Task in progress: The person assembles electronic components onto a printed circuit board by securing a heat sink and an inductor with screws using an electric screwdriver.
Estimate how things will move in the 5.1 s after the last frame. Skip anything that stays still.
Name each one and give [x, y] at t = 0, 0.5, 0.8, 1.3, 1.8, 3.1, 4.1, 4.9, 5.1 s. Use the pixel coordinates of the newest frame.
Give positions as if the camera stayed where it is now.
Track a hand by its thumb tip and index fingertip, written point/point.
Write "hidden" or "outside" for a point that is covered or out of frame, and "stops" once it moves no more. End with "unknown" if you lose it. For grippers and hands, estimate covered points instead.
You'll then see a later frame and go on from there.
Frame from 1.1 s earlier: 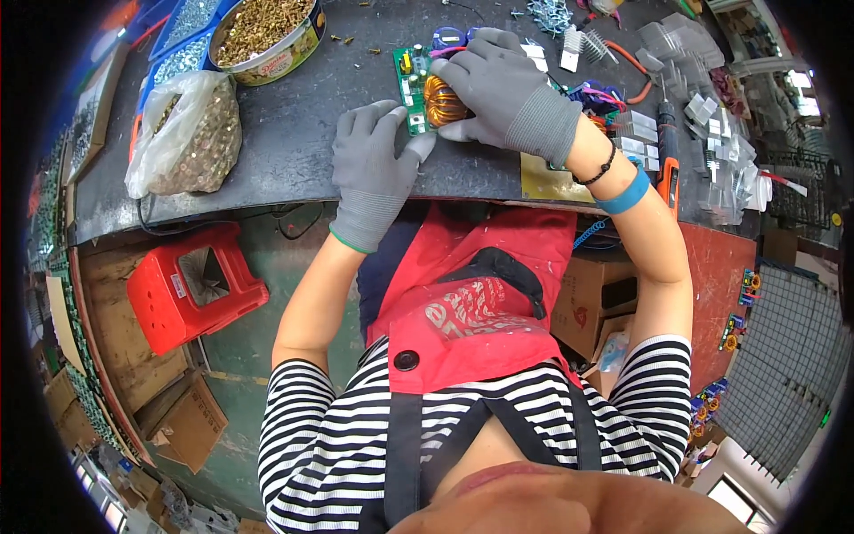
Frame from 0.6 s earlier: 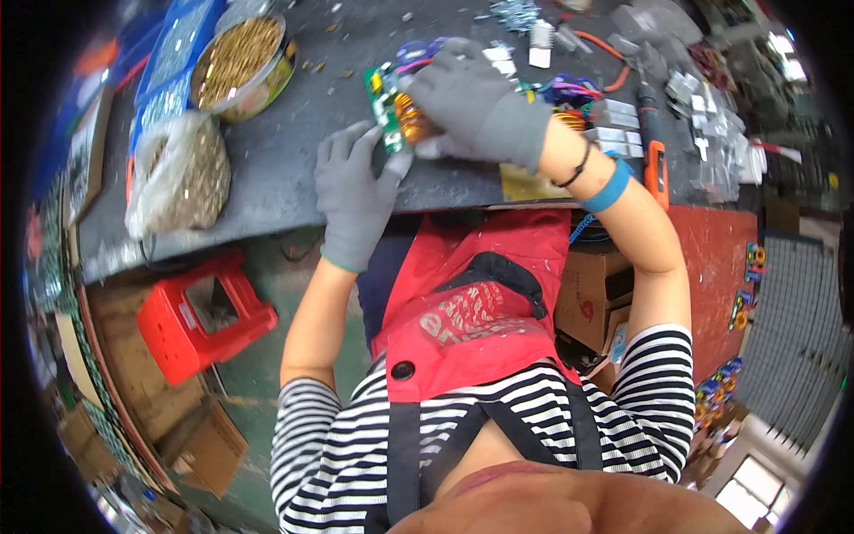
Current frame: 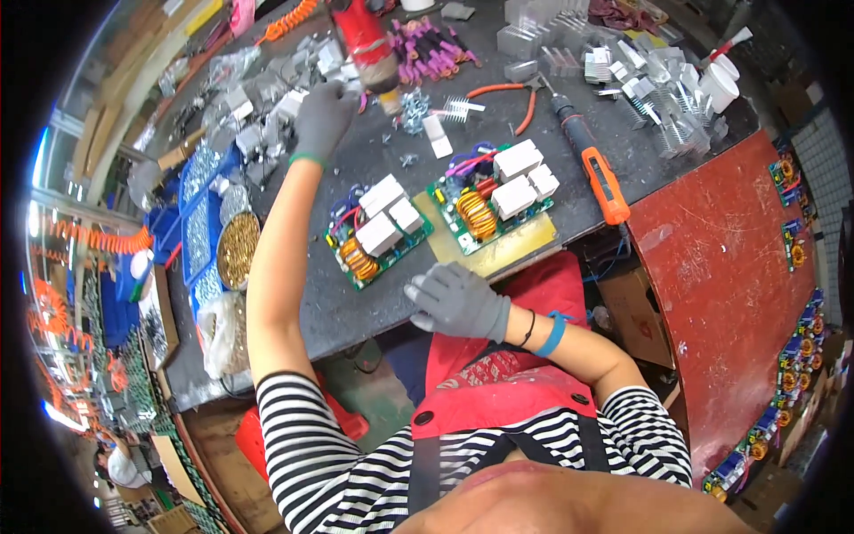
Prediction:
black cable with pink ends: hidden hidden hidden [280, 68] [328, 281] [315, 322] [302, 348] [317, 303] [315, 309]
black cable with pink ends: hidden hidden hidden [285, 63] [352, 292] [408, 281] stops
left hand: [351, 91]/[340, 100] [387, 79]/[374, 86] [351, 67]/[350, 69] [268, 105]/[276, 103] [339, 340]/[357, 325] [287, 361]/[292, 352] [306, 366]/[277, 350] [322, 313]/[320, 292] [297, 318]/[282, 300]
right hand: [419, 318]/[409, 290] [412, 326]/[401, 300] [414, 322]/[403, 297] [415, 325]/[407, 301] [348, 301]/[342, 283] [401, 291]/[391, 274] [322, 368]/[306, 345] [427, 306]/[412, 279] [437, 200]/[431, 152]

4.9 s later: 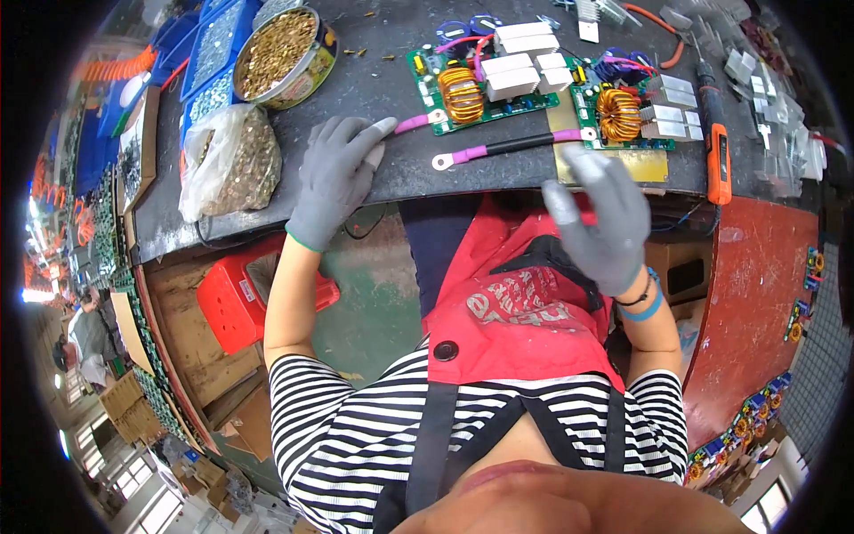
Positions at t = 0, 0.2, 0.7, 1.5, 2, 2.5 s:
red electric screwdriver: outside outside outside outside outside [573, 72]
left hand: [382, 147]/[391, 119] [349, 143]/[341, 111] [235, 140]/[233, 109] [224, 140]/[222, 120] [200, 128]/[210, 105] [438, 191]/[470, 177]
right hand: [554, 186]/[564, 147] [655, 87]/[682, 45] unknown

